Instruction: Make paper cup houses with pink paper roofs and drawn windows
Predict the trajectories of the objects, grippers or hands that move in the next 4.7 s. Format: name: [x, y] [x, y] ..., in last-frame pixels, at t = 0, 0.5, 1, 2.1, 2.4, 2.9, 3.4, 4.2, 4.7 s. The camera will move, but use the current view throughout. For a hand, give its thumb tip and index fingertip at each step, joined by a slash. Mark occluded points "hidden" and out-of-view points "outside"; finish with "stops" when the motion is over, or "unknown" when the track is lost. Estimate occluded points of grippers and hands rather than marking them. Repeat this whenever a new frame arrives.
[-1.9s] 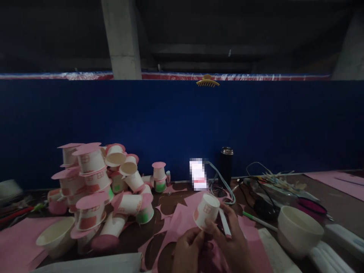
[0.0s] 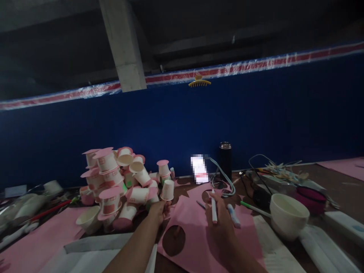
white marker pen: [214, 209] [213, 208] [213, 200] [207, 203] [207, 205] [206, 206] [205, 209] [197, 202] [241, 199]
right hand: [209, 204]/[209, 195] [209, 207]/[207, 196] [208, 200]/[204, 208] [201, 202]/[204, 213] [200, 204]/[201, 211] [199, 205]/[200, 209] [197, 209]/[198, 215] [204, 201]/[206, 210] [226, 189]/[222, 194]

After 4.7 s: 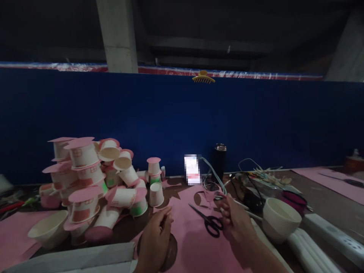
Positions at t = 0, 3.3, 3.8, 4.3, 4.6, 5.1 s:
black scissors: [208, 221] [211, 198] [215, 206] [220, 194] [217, 200] [223, 202]
pink paper sheet with round cutout: [195, 239] [169, 177] [189, 202] [190, 216] [193, 222] [194, 222]
left hand: [170, 215]/[171, 207] [150, 203]/[148, 196] [185, 221]/[181, 219] [166, 205]/[176, 207] [176, 223]/[185, 219] [177, 227]/[181, 219]
right hand: [223, 192]/[217, 197] [205, 201]/[206, 194] [212, 198]/[215, 199] [213, 215]/[211, 198] [214, 222]/[206, 203] [218, 215]/[208, 195]

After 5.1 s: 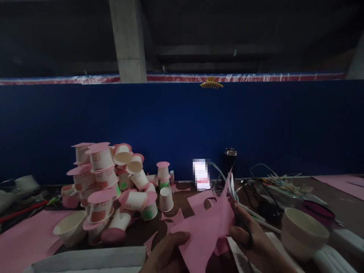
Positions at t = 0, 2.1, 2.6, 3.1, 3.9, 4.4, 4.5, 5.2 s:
black scissors: [237, 210] [203, 226] [203, 225] [203, 225] [203, 227] [203, 230] stops
pink paper sheet with round cutout: [206, 230] hidden hidden [186, 187] [182, 195] [176, 207] stops
right hand: [232, 224]/[220, 202] [199, 235]/[196, 232] [199, 235]/[196, 230] [199, 236]/[196, 231] [200, 240]/[196, 235] [200, 243]/[195, 237] [200, 244]/[194, 239] [199, 242]/[192, 235]

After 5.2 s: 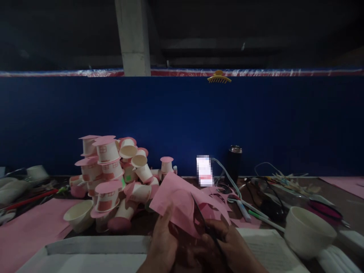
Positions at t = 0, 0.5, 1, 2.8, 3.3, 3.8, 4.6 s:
black scissors: [206, 225] [204, 225] [205, 225] [204, 226] [216, 256] [210, 236] [210, 238]
left hand: [176, 204]/[179, 200] [185, 210]/[188, 211] [189, 211]/[190, 213] unknown
right hand: [203, 235]/[196, 228] [201, 238]/[194, 227] [201, 235]/[194, 228] [200, 238]/[192, 237] [216, 269]/[211, 263] [214, 249]/[209, 249] [217, 258]/[207, 252]

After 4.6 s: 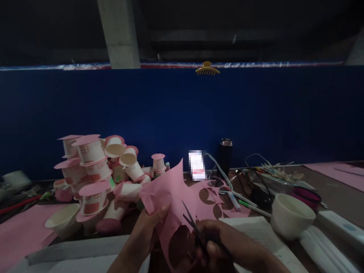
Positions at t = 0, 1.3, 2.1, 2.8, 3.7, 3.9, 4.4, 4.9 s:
black scissors: [198, 231] [199, 222] [199, 219] [199, 220] [198, 223] stops
pink paper sheet with round cutout: [169, 203] [172, 207] [173, 206] [172, 207] [170, 206] [170, 206] [178, 213] [179, 214]
left hand: [169, 203]/[168, 191] [177, 212]/[176, 194] [171, 202]/[172, 194] [171, 200]/[173, 195] [168, 199]/[168, 198] [167, 198]/[167, 197] [176, 207]/[177, 206] [174, 207]/[175, 203]
right hand: [203, 251]/[195, 245] [196, 236]/[190, 222] [195, 235]/[189, 223] [195, 235]/[190, 225] [194, 238]/[188, 226] [195, 240]/[190, 227] stops

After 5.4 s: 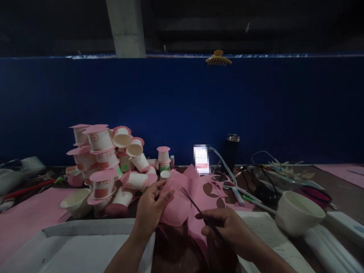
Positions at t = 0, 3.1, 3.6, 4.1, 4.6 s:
left hand: [174, 188]/[168, 182] [181, 196]/[179, 210] [182, 197]/[180, 207] [181, 199]/[179, 205] [180, 194]/[178, 193]
right hand: [199, 230]/[195, 219] [198, 223]/[194, 206] [199, 222]/[195, 208] stops

